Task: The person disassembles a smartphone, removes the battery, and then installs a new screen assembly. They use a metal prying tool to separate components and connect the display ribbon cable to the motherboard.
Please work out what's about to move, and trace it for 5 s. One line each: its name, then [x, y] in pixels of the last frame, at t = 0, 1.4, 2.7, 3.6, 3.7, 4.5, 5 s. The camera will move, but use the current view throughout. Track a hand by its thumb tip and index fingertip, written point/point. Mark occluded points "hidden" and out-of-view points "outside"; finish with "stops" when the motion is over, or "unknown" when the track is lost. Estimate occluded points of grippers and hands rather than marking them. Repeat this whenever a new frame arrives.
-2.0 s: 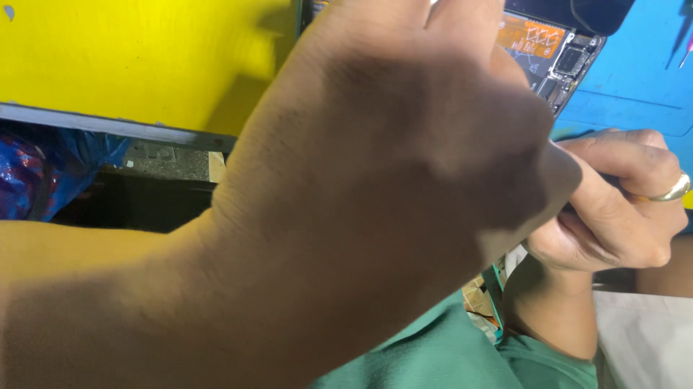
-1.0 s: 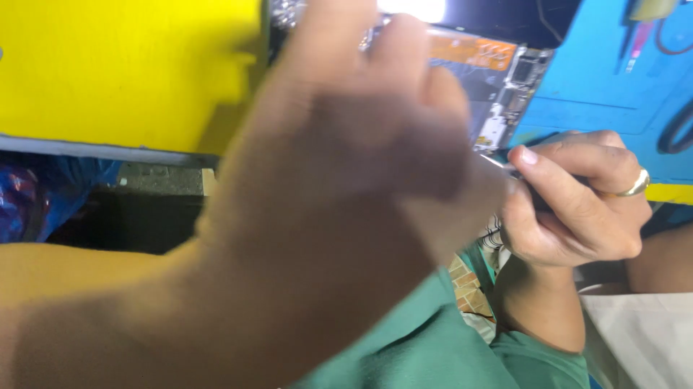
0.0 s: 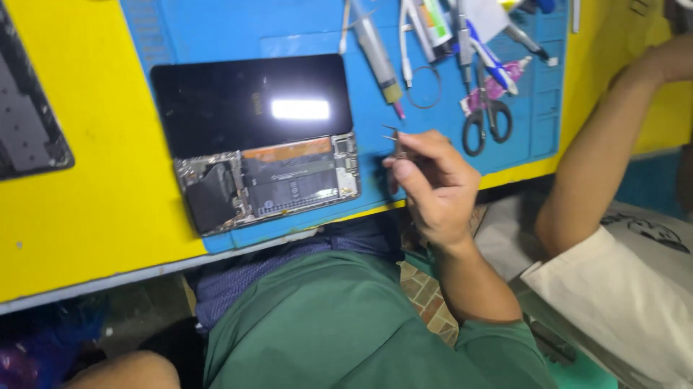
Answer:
metal tweezers: [398, 146] outside stops
left hand: outside [279, 29]/[279, 37] [273, 40]/[265, 42] outside/[194, 13] outside unknown
right hand: [399, 162]/[403, 138] [341, 34]/[343, 28] [295, 42]/[293, 43] [289, 36]/[291, 31] [290, 21]/[303, 26] outside/[316, 9] outside

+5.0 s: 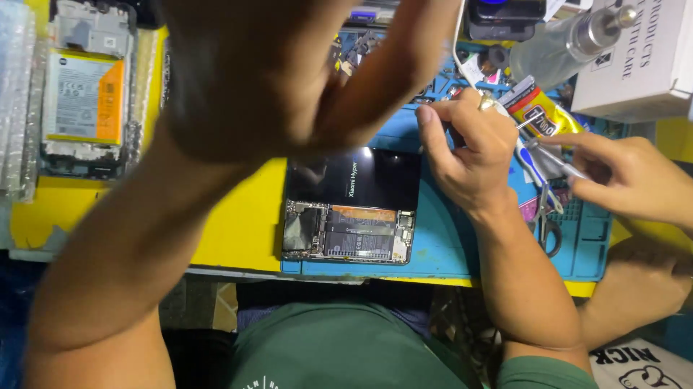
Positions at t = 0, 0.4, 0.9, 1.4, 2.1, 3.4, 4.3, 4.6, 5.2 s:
left hand: [417, 35]/[451, 5] [372, 117]/[360, 123] [364, 105]/[352, 109] [360, 93]/[341, 100] [357, 95]/[345, 109] [369, 120]/[352, 125] [374, 134]/[362, 143] [361, 125]/[352, 138] [351, 124]/[351, 136]
right hand: [428, 111]/[418, 119] [412, 158]/[359, 152] [427, 142]/[380, 157] [469, 119]/[408, 139] [480, 94]/[416, 116] [402, 168]/[387, 165] [383, 204]/[393, 186] [381, 214]/[396, 184] [375, 208]/[390, 179]

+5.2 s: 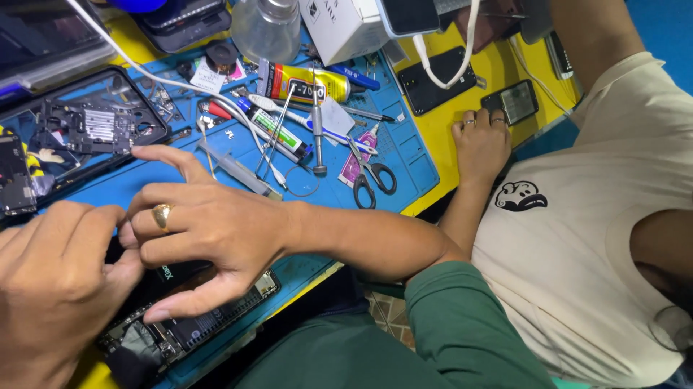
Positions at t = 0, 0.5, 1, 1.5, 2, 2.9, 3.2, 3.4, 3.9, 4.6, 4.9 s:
left hand: [111, 214]/[119, 226] [108, 213]/[116, 221] [107, 208]/[111, 226] [114, 223]/[105, 231] [96, 218]/[91, 239] [62, 216]/[74, 233] [84, 212]/[90, 220] [93, 206]/[100, 214] [94, 225]/[99, 212] [108, 206]/[115, 220] [107, 212]/[113, 223]
right hand: [148, 318]/[160, 266] [147, 306]/[162, 259] [151, 287]/[163, 263] [139, 285]/[151, 265] [143, 289]/[153, 265] [157, 300]/[156, 263] [152, 303]/[152, 266] [156, 306]/[151, 269] [164, 306]/[169, 263] [158, 294]/[169, 263] [149, 304]/[160, 270]

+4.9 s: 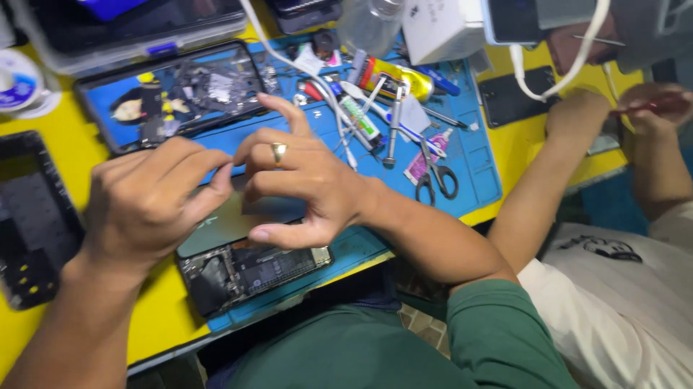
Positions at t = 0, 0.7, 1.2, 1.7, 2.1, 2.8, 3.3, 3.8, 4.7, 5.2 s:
left hand: [217, 155]/[221, 165] [213, 163]/[217, 173] [212, 159]/[208, 179] [166, 145]/[171, 151] [154, 150]/[160, 172] [171, 141]/[159, 171] [167, 143]/[163, 170] [171, 142]/[163, 171] [261, 286]/[251, 266] [249, 273]/[251, 266]
right hand: [251, 232]/[256, 210] [242, 232]/[242, 210] [240, 236]/[243, 214] [291, 173]/[276, 153] [294, 247]/[288, 200] [296, 199]/[283, 192] [268, 238]/[258, 201] [273, 236]/[267, 196] [340, 235]/[337, 231] [341, 237]/[338, 233]

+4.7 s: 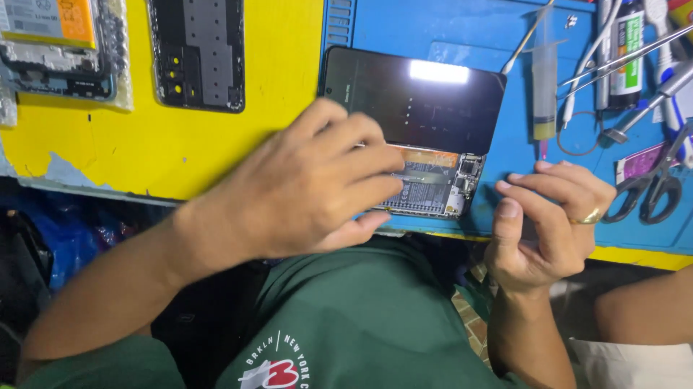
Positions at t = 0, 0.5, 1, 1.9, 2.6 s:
left hand: [386, 204]/[394, 179] [379, 184]/[387, 178] [382, 181]/[387, 179] stops

